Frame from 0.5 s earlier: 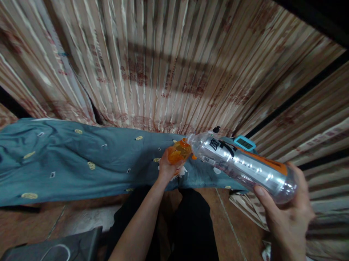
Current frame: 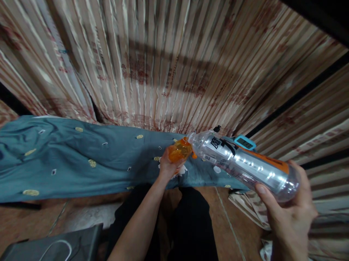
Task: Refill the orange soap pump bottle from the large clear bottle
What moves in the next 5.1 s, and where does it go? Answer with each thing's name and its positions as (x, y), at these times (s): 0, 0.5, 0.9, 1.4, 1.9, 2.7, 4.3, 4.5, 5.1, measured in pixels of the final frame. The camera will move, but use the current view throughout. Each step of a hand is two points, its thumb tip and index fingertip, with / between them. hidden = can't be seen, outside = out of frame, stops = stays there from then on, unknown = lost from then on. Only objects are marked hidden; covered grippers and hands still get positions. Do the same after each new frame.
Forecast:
right hand: (254, 182)/(290, 161) (253, 181)/(288, 162) (253, 184)/(287, 167) (252, 184)/(285, 167) (255, 185)/(288, 167) stops

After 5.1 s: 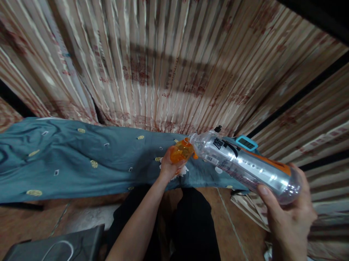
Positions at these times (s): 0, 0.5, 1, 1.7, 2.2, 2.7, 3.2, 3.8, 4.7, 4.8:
right hand: (257, 181)/(292, 165) (254, 183)/(293, 163) (253, 183)/(292, 163) (252, 184)/(293, 163) (257, 185)/(297, 165) (255, 182)/(297, 164) (254, 182)/(295, 161) stops

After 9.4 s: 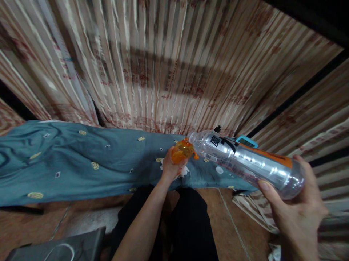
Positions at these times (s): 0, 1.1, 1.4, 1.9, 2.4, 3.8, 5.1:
right hand: (254, 179)/(294, 156) (255, 176)/(298, 155) (256, 176)/(296, 156) (250, 180)/(298, 156) (250, 179)/(299, 155) (250, 178)/(297, 153) (253, 173)/(292, 149)

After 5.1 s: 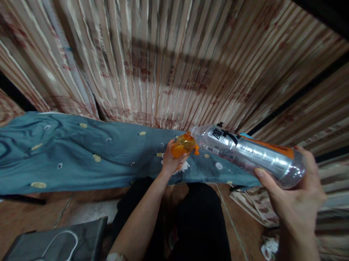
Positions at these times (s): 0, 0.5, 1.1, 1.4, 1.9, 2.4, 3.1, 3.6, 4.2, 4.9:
right hand: (254, 167)/(294, 144) (252, 167)/(293, 144) (252, 168)/(296, 144) (255, 168)/(297, 144) (253, 168)/(295, 143) (255, 167)/(296, 143) (253, 168)/(301, 146) (253, 169)/(302, 147) (254, 170)/(306, 146) (256, 171)/(307, 143)

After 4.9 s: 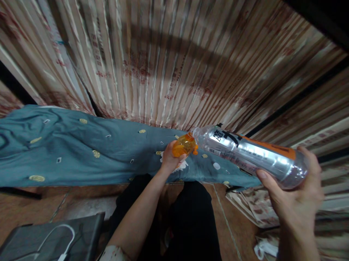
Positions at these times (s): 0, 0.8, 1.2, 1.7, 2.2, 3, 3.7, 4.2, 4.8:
right hand: (252, 171)/(301, 145) (254, 170)/(305, 147) (256, 171)/(303, 145) (262, 167)/(299, 145) (261, 164)/(296, 143) (260, 163)/(296, 142) (259, 163)/(297, 139) stops

